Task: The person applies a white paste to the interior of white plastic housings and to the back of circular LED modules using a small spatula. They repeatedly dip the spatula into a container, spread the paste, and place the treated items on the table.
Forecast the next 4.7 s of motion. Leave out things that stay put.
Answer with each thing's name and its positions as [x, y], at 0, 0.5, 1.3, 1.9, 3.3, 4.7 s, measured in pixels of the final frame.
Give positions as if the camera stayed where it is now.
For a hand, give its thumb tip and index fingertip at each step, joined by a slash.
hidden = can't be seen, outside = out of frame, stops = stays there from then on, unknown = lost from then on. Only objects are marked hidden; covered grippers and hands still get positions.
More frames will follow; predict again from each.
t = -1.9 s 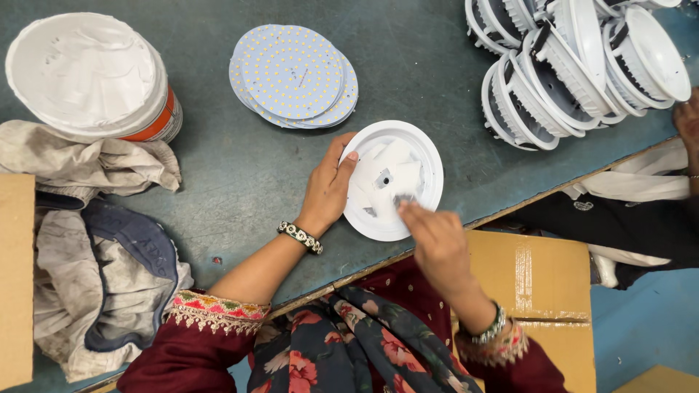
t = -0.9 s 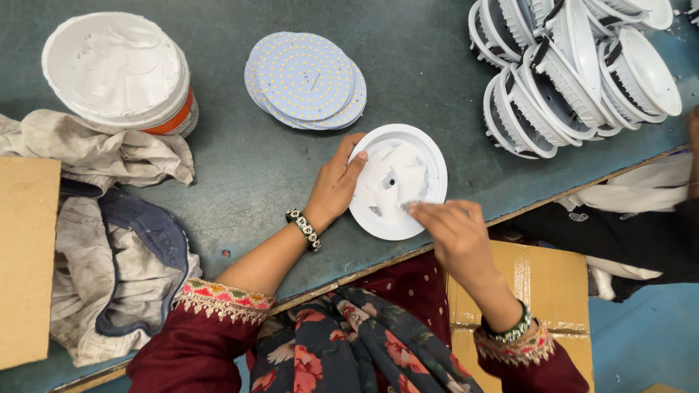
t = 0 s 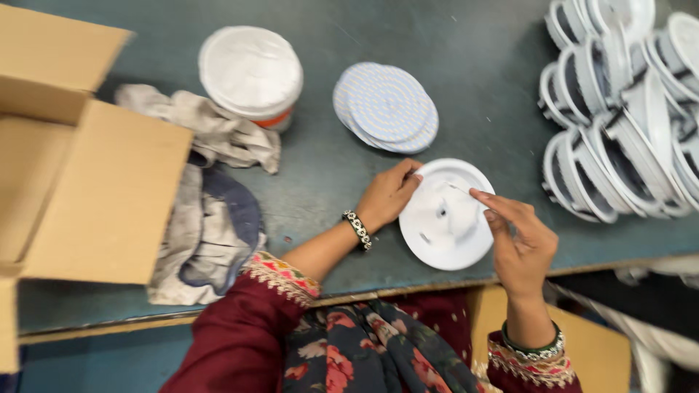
small metal spatula: [464, 191] [273, 69] [267, 87] [277, 39] [304, 18] [490, 229]
left hand: [418, 176]/[421, 164] [424, 181]/[424, 170] [428, 175]/[428, 166] [427, 174]/[427, 166] [426, 176]/[427, 168] [420, 144]/[403, 71]
right hand: [486, 211]/[481, 196] [308, 69]/[285, 67] [284, 74]/[264, 87] [303, 58]/[286, 61] [315, 17]/[305, 3] [501, 236]/[498, 223]

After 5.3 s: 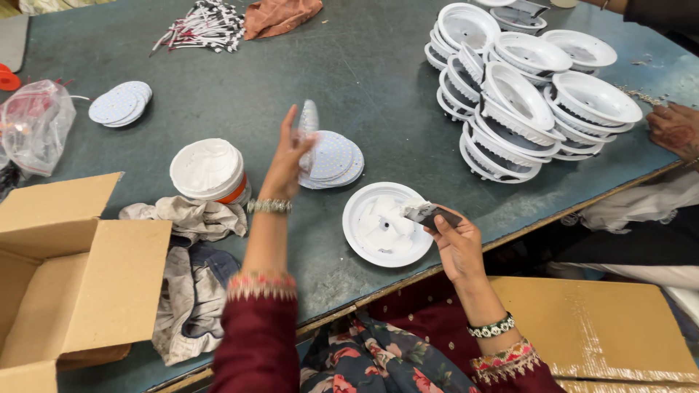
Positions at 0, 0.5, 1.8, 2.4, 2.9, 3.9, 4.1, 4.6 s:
small metal spatula: [430, 215] [360, 206] [346, 192] [343, 196] [348, 221] [352, 202] [357, 221] [354, 169]
round LED module: [308, 133] [326, 190] [316, 178] [313, 181] [310, 183] [321, 182] [319, 183] [333, 183]
left hand: [318, 145]/[306, 115] [299, 196]/[320, 152] [302, 191]/[316, 155] [300, 192]/[309, 164] [295, 193]/[305, 167] [311, 194]/[326, 164] [308, 195]/[319, 167] [323, 199]/[343, 167]
right hand: [440, 218]/[434, 208] [381, 215]/[373, 205] [376, 199]/[357, 189] [371, 202]/[354, 191] [371, 231]/[358, 219] [380, 206]/[364, 197] [382, 223]/[367, 214] [378, 174]/[365, 165]

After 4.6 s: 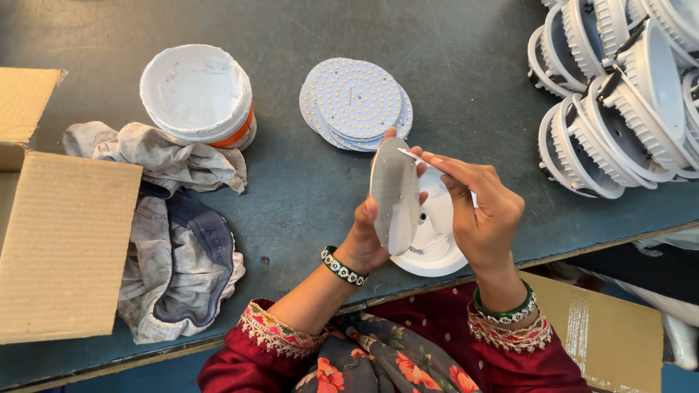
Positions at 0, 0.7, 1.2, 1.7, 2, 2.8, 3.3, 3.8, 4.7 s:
small metal spatula: [415, 157] [397, 174] [389, 193] [377, 222] [392, 237] [395, 214] [375, 205] [385, 254] [410, 218]
round LED module: [395, 196] [392, 196] [388, 193] [376, 189] [380, 191] [387, 189] [385, 187] [372, 182] [383, 194]
left hand: [369, 207]/[389, 134] [369, 207]/[384, 135] [368, 212]/[369, 136] [340, 213]/[360, 133] [341, 193]/[362, 132] [344, 188]/[389, 132] [329, 182]/[388, 135] [324, 168]/[367, 127] [340, 181]/[385, 132]
right hand: [448, 173]/[437, 158] [418, 196]/[412, 182] [405, 212]/[398, 194] [398, 248]/[386, 233] [425, 257]/[413, 242] [435, 229]/[414, 214] [418, 221]/[394, 213] [422, 266]/[408, 255] [428, 242]/[414, 227]

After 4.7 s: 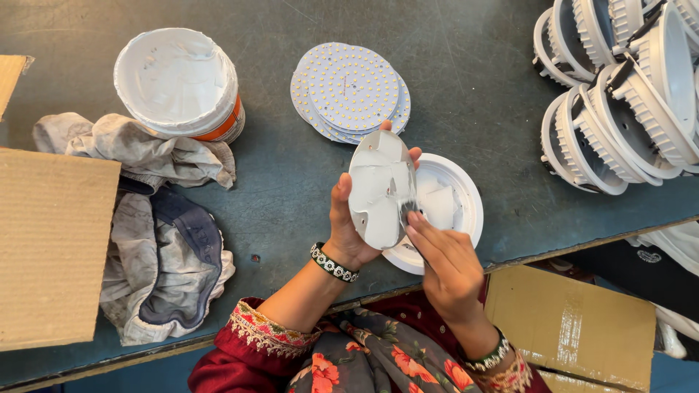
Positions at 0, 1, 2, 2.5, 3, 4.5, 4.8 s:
small metal spatula: [410, 214] [430, 184] [388, 235] [416, 187] [398, 226] [173, 66] [171, 53]
round LED module: [382, 189] [388, 190] [372, 185] [374, 188] [365, 186] [406, 184] [430, 194]
left hand: [337, 176]/[385, 122] [349, 184]/[393, 125] [340, 176]/[368, 121] [323, 163]/[387, 125] [329, 175]/[365, 124] [381, 155]/[419, 133] [410, 160]/[445, 146]
right hand: [427, 239]/[414, 224] [462, 202]/[454, 190] [411, 262]/[404, 247] [439, 208]/[428, 199] [418, 247]/[411, 234] [216, 55]/[182, 72] [199, 61]/[193, 72]

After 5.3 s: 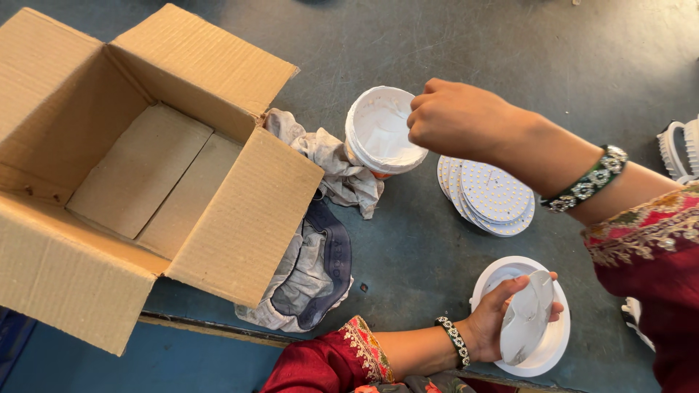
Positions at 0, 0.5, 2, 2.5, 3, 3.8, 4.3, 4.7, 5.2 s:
small metal spatula: [438, 121] [441, 106] [549, 306] [542, 328] [530, 329] [552, 316] [535, 321] [547, 298] [520, 325]
round LED module: [526, 318] [525, 316] [522, 303] [519, 300] [504, 288] [513, 291] [509, 289] [513, 293] [499, 283]
left hand: [522, 276]/[549, 285] [517, 274]/[549, 278] [509, 275]/[539, 259] [504, 272]/[532, 254] [481, 249]/[523, 244] [496, 259]/[530, 246] [494, 258]/[526, 245] [499, 260]/[530, 248] [485, 253]/[510, 237]
right hand: [434, 136]/[434, 139] [468, 109]/[454, 100] [558, 336]/[564, 324] [557, 358]/[559, 343] [535, 365]/[530, 340] [566, 342]/[566, 326] [551, 349]/[550, 335] [568, 326]/[565, 313] [540, 347]/[537, 333]

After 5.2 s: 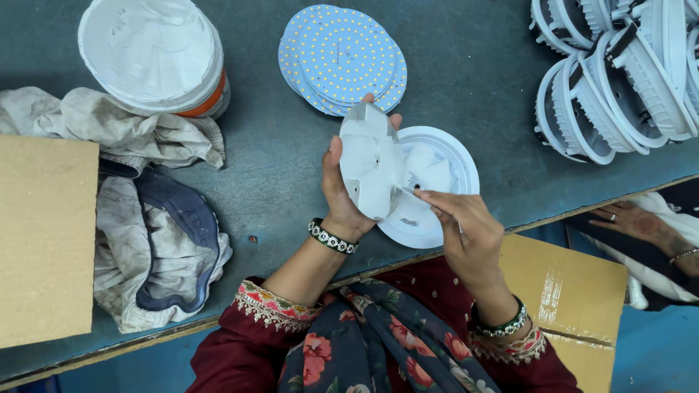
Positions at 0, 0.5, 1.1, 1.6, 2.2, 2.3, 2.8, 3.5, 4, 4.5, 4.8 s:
small metal spatula: [410, 193] [411, 171] [407, 227] [447, 169] [427, 192] [426, 197] [455, 176] [408, 224] [519, 183] [532, 169] [532, 172]
round LED module: [371, 160] [372, 163] [368, 160] [391, 176] [382, 165] [376, 162] [399, 173] [388, 170] [445, 183] [453, 197] [453, 197]
left hand: [328, 140]/[370, 99] [331, 143]/[371, 100] [323, 139]/[363, 94] [352, 166]/[414, 108] [339, 151]/[399, 98] [328, 142]/[392, 96] [362, 174]/[412, 106] [345, 162]/[402, 103] [460, 233]/[480, 162] [451, 230]/[445, 196] [426, 196]/[412, 163]
right hand: [437, 204]/[426, 193] [442, 184]/[429, 172] [441, 240]/[428, 229] [462, 177]/[456, 166] [447, 198]/[436, 188] [452, 202]/[440, 192] [472, 191]/[474, 175] [446, 236]/[437, 227] [529, 191]/[530, 180] [543, 179]/[543, 171] [542, 181]/[545, 169]

